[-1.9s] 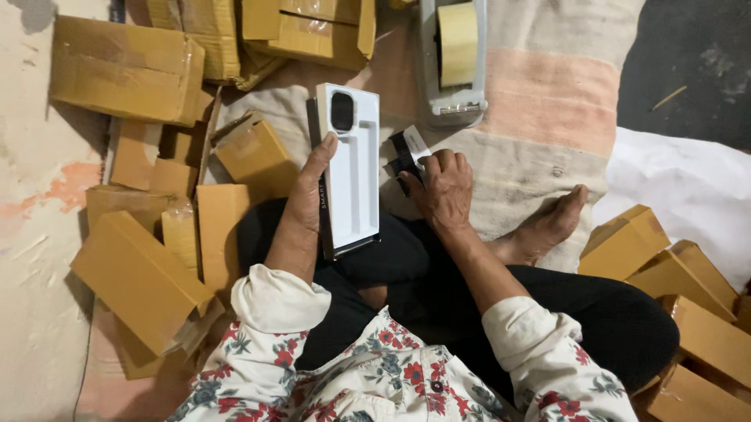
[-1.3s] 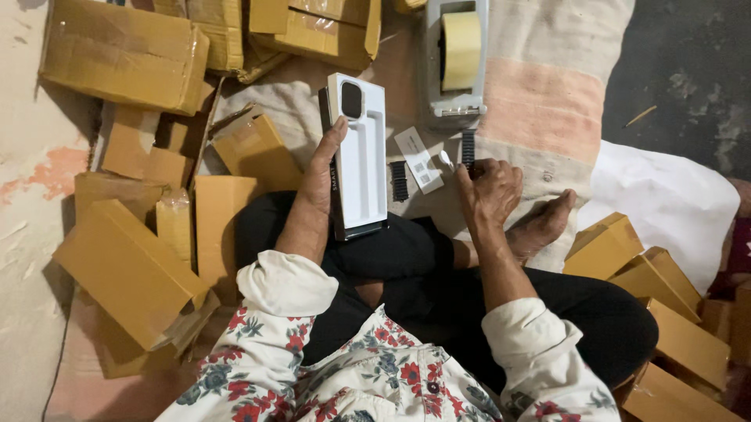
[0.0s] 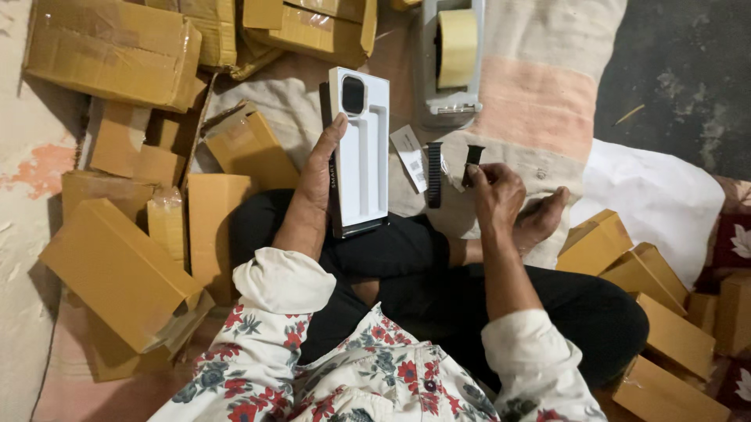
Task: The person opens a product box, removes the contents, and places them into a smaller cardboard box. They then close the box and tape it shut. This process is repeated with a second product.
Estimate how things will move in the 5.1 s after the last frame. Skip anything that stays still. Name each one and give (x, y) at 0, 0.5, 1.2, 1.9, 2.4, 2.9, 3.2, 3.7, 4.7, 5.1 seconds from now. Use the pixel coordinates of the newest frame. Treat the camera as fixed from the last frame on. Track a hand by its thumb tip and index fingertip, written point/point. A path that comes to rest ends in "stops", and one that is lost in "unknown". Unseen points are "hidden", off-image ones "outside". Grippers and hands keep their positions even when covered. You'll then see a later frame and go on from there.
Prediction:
black smartwatch box with white tray: (358, 152) (362, 157) (422, 175) (436, 180) (428, 172) (428, 172) (434, 169) (428, 174) (368, 145) (381, 145)
long black ribbed watch strap: (433, 175) (437, 169) (468, 189) (451, 191) (441, 179) (441, 179) (446, 179) (442, 164) (383, 121) (395, 123)
short black watch strap with buckle: (472, 164) (475, 164) (475, 164) (475, 164) (475, 164) (475, 164) (494, 174) (439, 207) (388, 172) (393, 159)
white charging cable: (449, 173) hidden hidden hidden hidden hidden hidden hidden (453, 169) (368, 171)
left hand: (338, 121)/(362, 120) (340, 127)/(360, 121) (387, 134)/(439, 134) (413, 142)/(464, 148) (401, 137)/(457, 143) (400, 138)/(454, 142) (406, 142)/(445, 142) (402, 140)/(447, 140) (323, 117)/(388, 111) (344, 118)/(401, 116)
right hand: (470, 170)/(478, 171) (429, 187)/(446, 184) (478, 203)/(474, 206) (457, 197)/(465, 199) (497, 178)/(503, 182) (478, 170)/(487, 168) (496, 179)/(506, 178) (451, 186)/(459, 181) (451, 194)/(459, 186) (373, 187)/(386, 173)

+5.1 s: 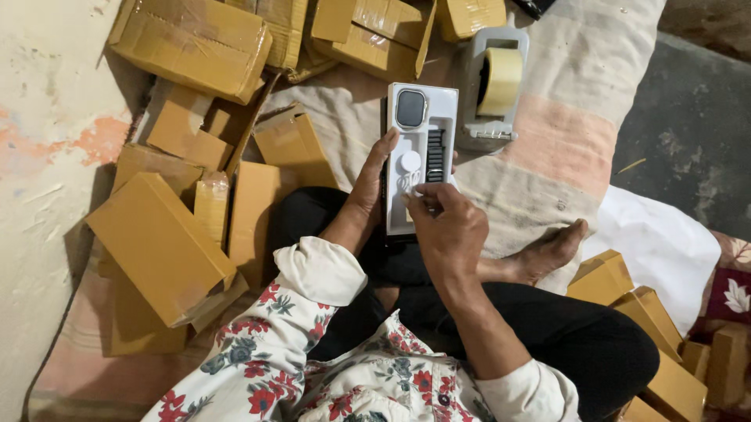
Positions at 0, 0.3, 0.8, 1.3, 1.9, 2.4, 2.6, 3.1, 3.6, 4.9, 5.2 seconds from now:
black smartwatch box with white tray: (420, 158) (414, 159) (406, 152) (412, 158) (424, 181) (427, 172) (428, 170) (435, 179) (439, 184) (452, 182) (450, 179)
long black ribbed watch strap: (435, 141) (431, 136) (417, 133) (425, 138) hidden hidden hidden hidden hidden hidden hidden
white charging cable: (408, 179) (400, 185) (399, 180) (403, 185) (412, 201) (417, 195) (413, 194) (423, 208) (430, 214) hidden hidden
white instruction leaflet: (448, 181) (445, 179) (441, 175) (489, 198) (434, 218) (441, 203) (438, 202) (442, 218) (452, 221) hidden hidden
left hand: (392, 129)/(440, 135) (384, 125)/(436, 130) (370, 120)/(418, 118) (383, 121)/(432, 126) (412, 137)/(441, 146) (400, 129)/(435, 131) (402, 127)/(437, 129) (407, 135)/(435, 140) (430, 151)/(440, 134) (458, 162)/(423, 119) (462, 163)/(429, 125)
right hand: (408, 195)/(421, 184) (427, 188)/(436, 192) (445, 190)/(460, 184) (501, 219)/(500, 220) (456, 190)/(447, 187) (466, 162)/(472, 150) (461, 177)/(472, 165) (479, 152)/(490, 148) (479, 164)/(480, 162) (456, 202)/(483, 161) (466, 195)/(476, 161)

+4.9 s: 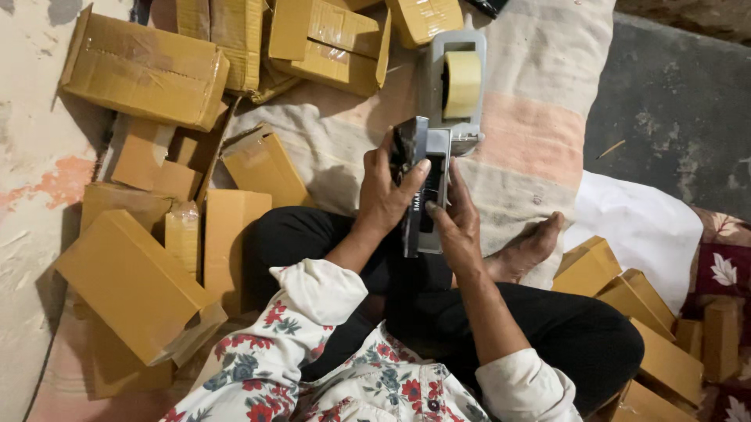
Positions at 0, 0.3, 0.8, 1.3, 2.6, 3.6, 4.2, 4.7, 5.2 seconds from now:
black smartwatch box with white tray: (424, 188) (421, 185) (418, 198) (407, 184) (499, 166) stops
small brown cardboard box: (265, 168) (265, 168) (265, 168) (265, 168) (286, 170) (416, 191) (414, 202) (419, 200) (426, 201)
left hand: (427, 167)/(390, 128) (432, 169)/(397, 134) (400, 165)/(395, 172) (379, 160)/(388, 168) (300, 147)/(228, 133) (396, 137)/(382, 150) (392, 158)/(407, 146) (390, 155)/(406, 149) (385, 150)/(413, 155)
right hand: (432, 207)/(454, 164) (439, 198)/(447, 165) (440, 201)/(437, 188) (441, 205)/(439, 191) (474, 233)/(477, 226) (418, 218)/(433, 186) (438, 182)/(455, 170) (470, 185)/(473, 174) (502, 160)/(514, 162)

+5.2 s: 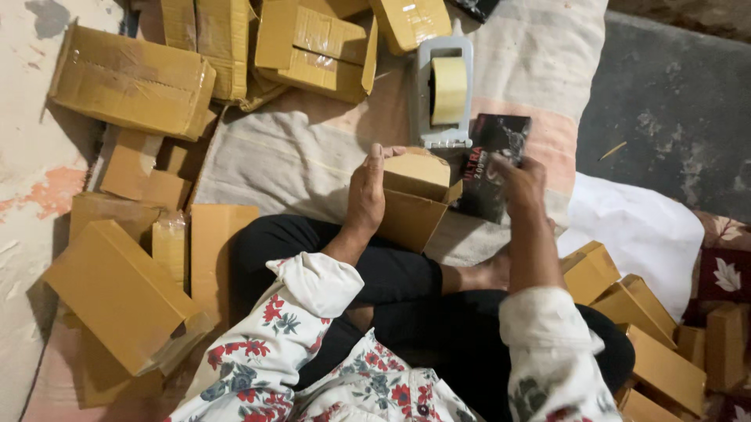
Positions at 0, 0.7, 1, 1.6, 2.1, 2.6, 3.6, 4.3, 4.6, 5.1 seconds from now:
black smartwatch box with white tray: (492, 165) (465, 141) (465, 142) (413, 171) (426, 181) hidden hidden hidden hidden hidden
small brown cardboard box: (413, 199) (407, 215) (416, 217) (409, 211) (417, 206) (407, 213) (428, 225) (419, 220) (421, 219) (411, 220)
left hand: (373, 151)/(403, 155) (379, 153)/(407, 157) (400, 160)/(410, 162) (376, 149)/(398, 162) (400, 159)/(415, 161) (426, 180)/(426, 168) (431, 201)/(439, 172) (427, 207)/(421, 173) (438, 210)/(425, 173) (407, 180)/(406, 170)
right hand: (494, 158)/(507, 160) (462, 171)/(483, 133) (459, 168)/(475, 122) (430, 183)/(435, 160) (428, 192)/(458, 176) (428, 190)/(438, 187) (438, 195)/(440, 172) (476, 153)/(478, 153) (447, 141)/(447, 149) (459, 123)/(461, 129)

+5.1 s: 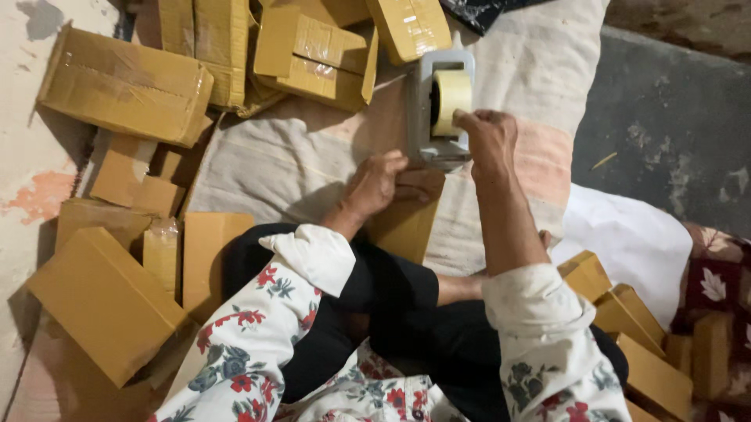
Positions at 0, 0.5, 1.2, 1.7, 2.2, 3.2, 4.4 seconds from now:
small brown cardboard box: (406, 215) (410, 218) (401, 215) (396, 215) (404, 209) (431, 220) (445, 206)
strip of clear tape: hidden hidden (443, 165) (432, 161) (432, 179) (438, 220) (445, 208)
left hand: (402, 175)/(402, 165) (422, 192)/(421, 172) (417, 186)/(420, 168) (399, 205)/(389, 185) (404, 203)/(389, 188) (434, 229)/(418, 200) (440, 221)/(444, 194)
right hand: (455, 119)/(457, 125) (456, 105)/(458, 117) (448, 166)/(446, 178) (441, 174)/(438, 183) (437, 182)/(436, 190) (442, 233)/(442, 246) (434, 216)/(433, 223)

